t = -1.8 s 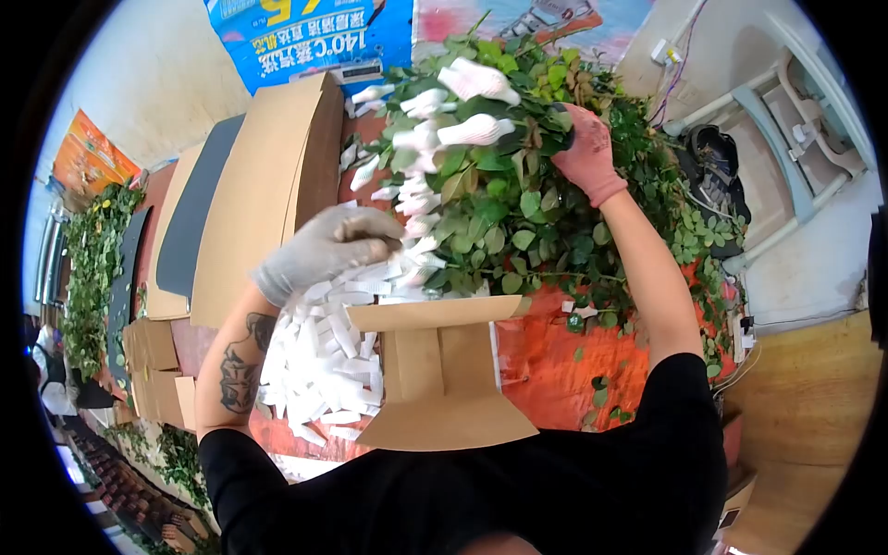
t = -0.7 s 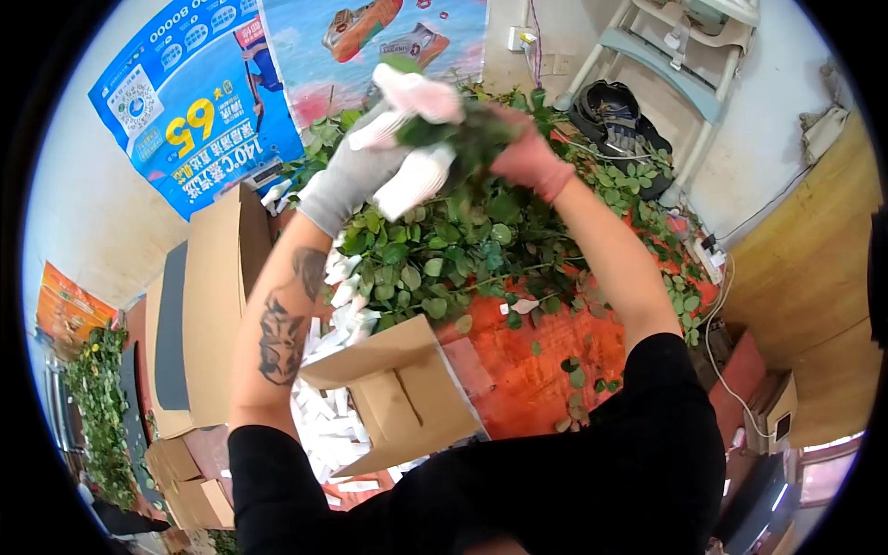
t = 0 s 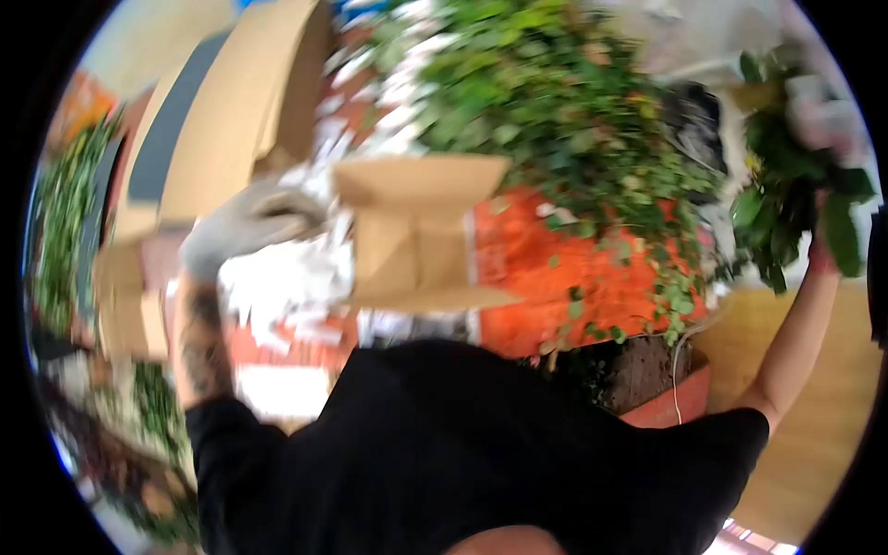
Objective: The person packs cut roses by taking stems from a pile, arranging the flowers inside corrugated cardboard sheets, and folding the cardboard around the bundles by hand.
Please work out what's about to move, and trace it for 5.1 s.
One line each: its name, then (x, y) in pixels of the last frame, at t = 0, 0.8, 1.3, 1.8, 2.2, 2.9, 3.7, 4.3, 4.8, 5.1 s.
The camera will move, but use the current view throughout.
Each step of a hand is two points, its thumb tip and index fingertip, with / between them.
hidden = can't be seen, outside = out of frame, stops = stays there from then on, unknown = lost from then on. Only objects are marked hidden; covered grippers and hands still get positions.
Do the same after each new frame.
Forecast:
bunch of pink roses: (802, 160) (425, 249) (407, 259) (426, 241) (448, 243) (439, 242) (446, 255) (448, 246) stops
single rose with white sleeve: hidden hidden hidden hidden hidden hidden (455, 243) (645, 246) (808, 296) (855, 225)
left hand: (305, 229)/(314, 222) (369, 263)/(375, 232) (370, 254)/(371, 219) (364, 271)/(356, 255) (377, 255)/(376, 228) (390, 270)/(400, 253) (379, 269)/(397, 253) (408, 269)/(427, 243) (413, 264)/(425, 242) (412, 268)/(420, 242)
right hand: (810, 195)/(815, 173) (464, 263)/(454, 220) (452, 264)/(441, 219) (464, 233)/(455, 212) (474, 235)/(463, 206) (461, 231)/(452, 203) (468, 262)/(463, 232) (640, 242)/(638, 232) (827, 303)/(825, 296) unknown

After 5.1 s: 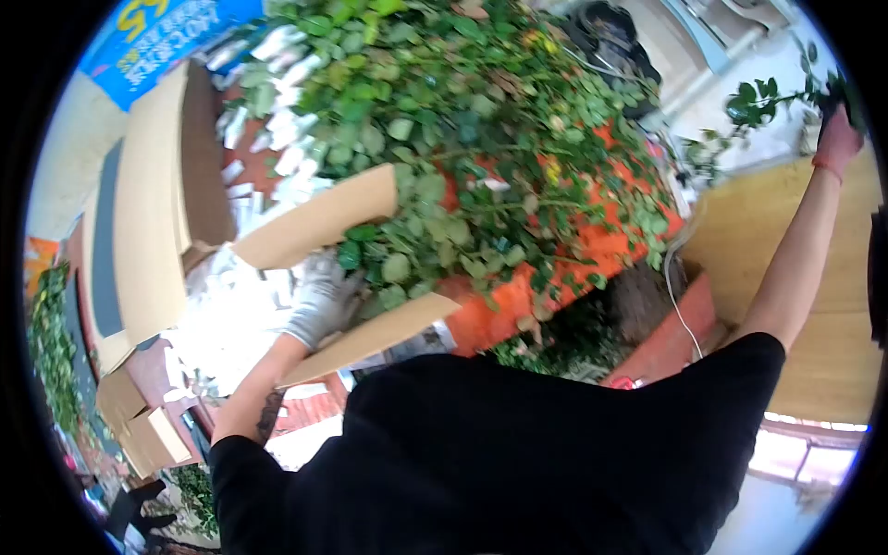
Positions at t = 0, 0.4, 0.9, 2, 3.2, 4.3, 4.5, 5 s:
bunch of pink roses: (386, 261) (386, 261) (372, 260) (366, 259) (365, 258) (366, 269) (362, 276) (356, 280)
left hand: (358, 298)/(357, 271) (290, 327)/(287, 306) (323, 330)/(322, 321) (325, 337)/(333, 327) (328, 310)/(333, 294) (314, 302)/(314, 287) (301, 305)/(302, 294) (328, 320)/(334, 301)

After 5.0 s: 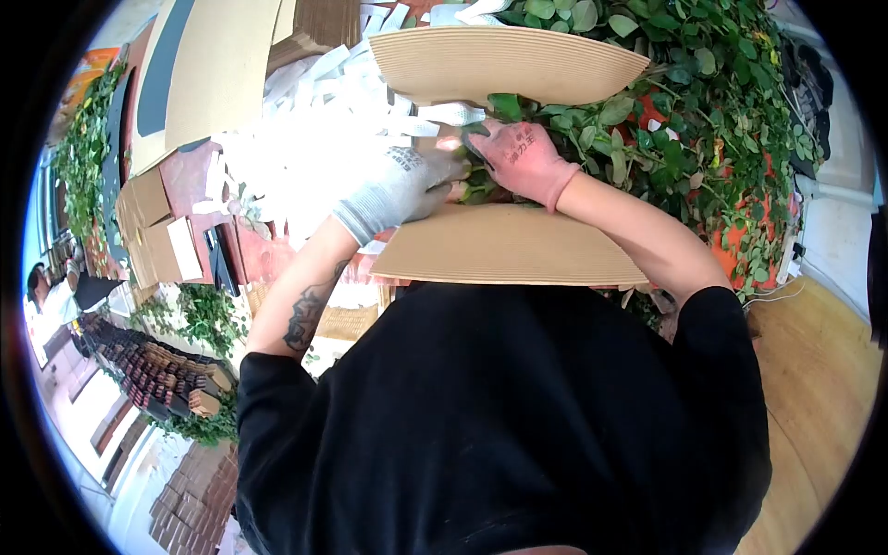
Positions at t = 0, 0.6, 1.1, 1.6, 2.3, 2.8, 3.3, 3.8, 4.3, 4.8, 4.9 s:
bunch of pink roses: (497, 153) (492, 161) (496, 162) (494, 172) (533, 153) stops
single rose with white sleeve: hidden hidden hidden hidden (572, 54) (662, 7) hidden outside hidden hidden hidden
left hand: (448, 186)/(464, 166) (394, 132)/(403, 109) (427, 131)/(427, 121) (440, 147)/(463, 118) (461, 188)/(467, 124) stops
right hand: (492, 154)/(484, 143) (498, 135)/(476, 116) (502, 135)/(477, 109) (496, 137)/(491, 126) (566, 64)/(571, 57) (691, 36)/(681, 18) unknown

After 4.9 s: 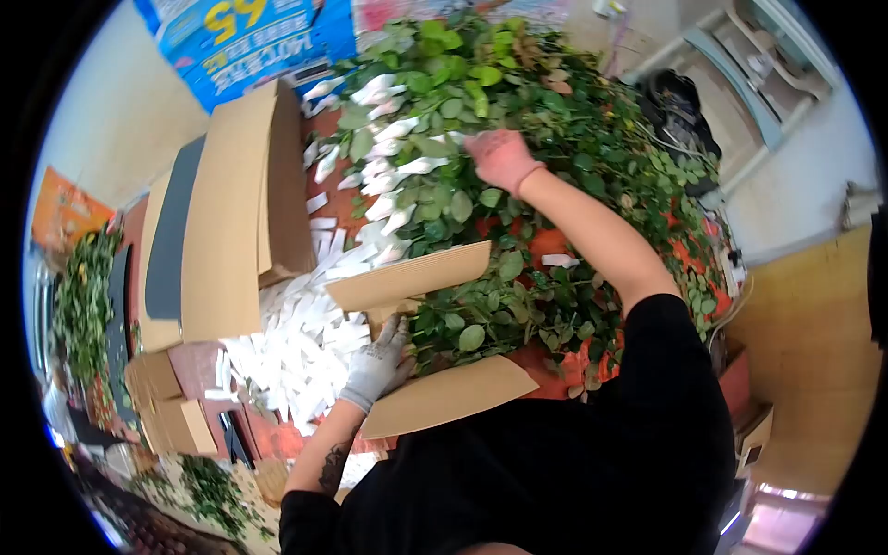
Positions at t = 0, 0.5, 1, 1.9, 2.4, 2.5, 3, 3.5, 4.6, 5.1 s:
single rose with white sleeve: (483, 143) (732, 84) (655, 112) (498, 124) hidden hidden hidden hidden hidden hidden
single rose with white sleeve: hidden hidden (584, 256) (594, 242) (790, 160) (815, 163) (777, 69) hidden (434, 304) (431, 306)
left hand: (411, 363)/(402, 322) (409, 361)/(404, 317) (409, 360)/(402, 317) (409, 360)/(402, 317) (410, 361)/(400, 319) (411, 361)/(401, 318) (407, 362)/(401, 318) (410, 360)/(400, 317) (410, 361)/(406, 329) (403, 363)/(422, 348)
right hand: (476, 150)/(475, 150) (739, 72)/(739, 52) (690, 149)/(680, 121) (599, 233)/(578, 224) (781, 166)/(783, 156) (812, 166)/(812, 155) (793, 48)/(796, 39) unknown

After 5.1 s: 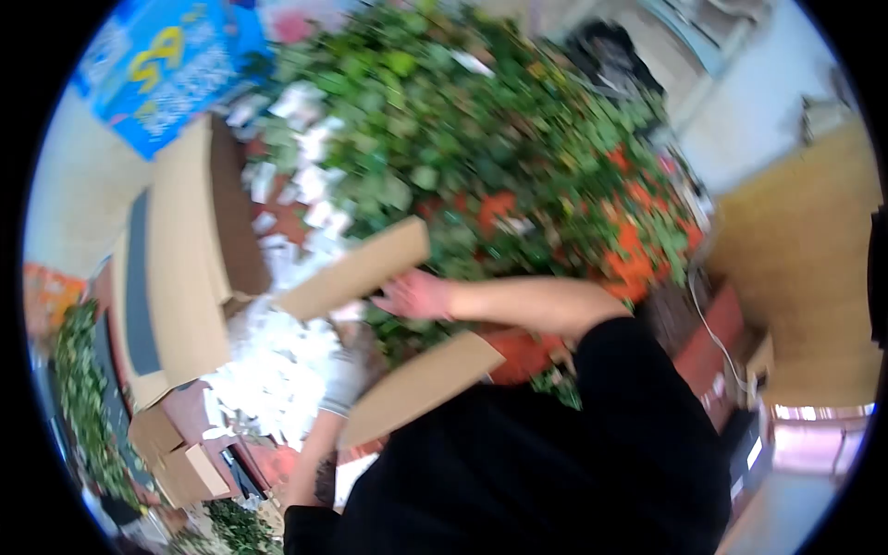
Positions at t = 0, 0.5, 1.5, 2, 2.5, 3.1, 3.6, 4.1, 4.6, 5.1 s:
single rose with white sleeve: (388, 298) (421, 110) (375, 109) (375, 109) (375, 109) (375, 109) hidden hidden hidden hidden
single rose with white sleeve: hidden hidden hidden hidden hidden hidden hidden hidden (389, 176) (372, 115)
pair of pink roses: hidden hidden hidden (380, 175) (382, 159) (388, 181) (472, 85) hidden hidden hidden
left hand: (373, 360)/(390, 342) (380, 359)/(366, 328) stops
right hand: (395, 298)/(378, 293) (477, 107)/(412, 98) (418, 96)/(408, 88) (402, 167)/(391, 159) (414, 137)/(399, 114) (410, 172)/(401, 163) (536, 94)/(518, 60) (402, 177)/(386, 171) (407, 179)/(395, 163) (396, 117)/(394, 115)

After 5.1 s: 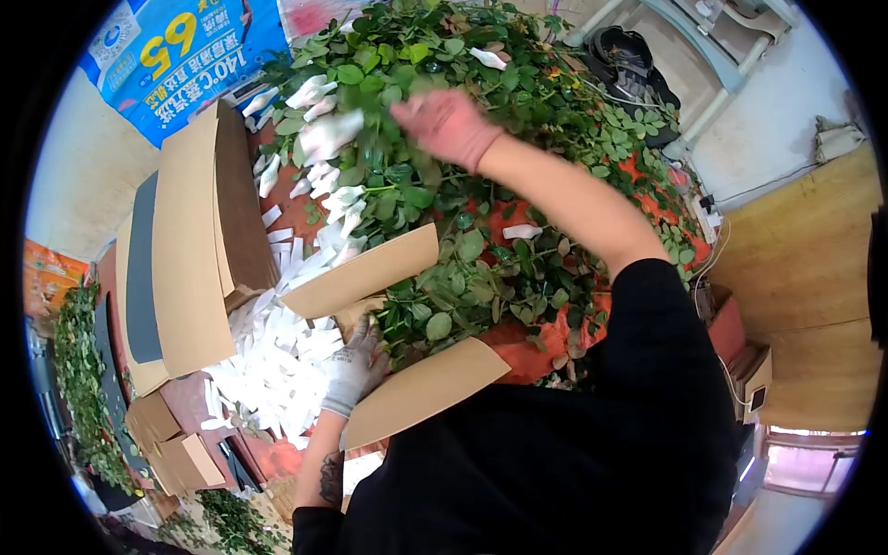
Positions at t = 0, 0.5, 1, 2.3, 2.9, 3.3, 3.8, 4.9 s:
single rose with white sleeve: (388, 114) (612, 13) (405, 286) (377, 300) (382, 302) (381, 301) (378, 302) hidden
flat corrugated cardboard sheet: (189, 243) (189, 243) (189, 243) (189, 243) (189, 243) (189, 243) (189, 243) (210, 247)
left hand: (384, 357)/(373, 326) (383, 358)/(373, 327) (382, 357)/(375, 333) (350, 323)/(343, 312) (349, 323)/(348, 309) (287, 340)/(284, 336) (386, 362)/(377, 333) (211, 386)/(200, 373)
right hand: (413, 117)/(412, 115) outside (449, 284)/(426, 277) (387, 305)/(375, 298) (392, 307)/(376, 299) (392, 304)/(376, 297) (390, 305)/(375, 301) (190, 271)/(202, 296)

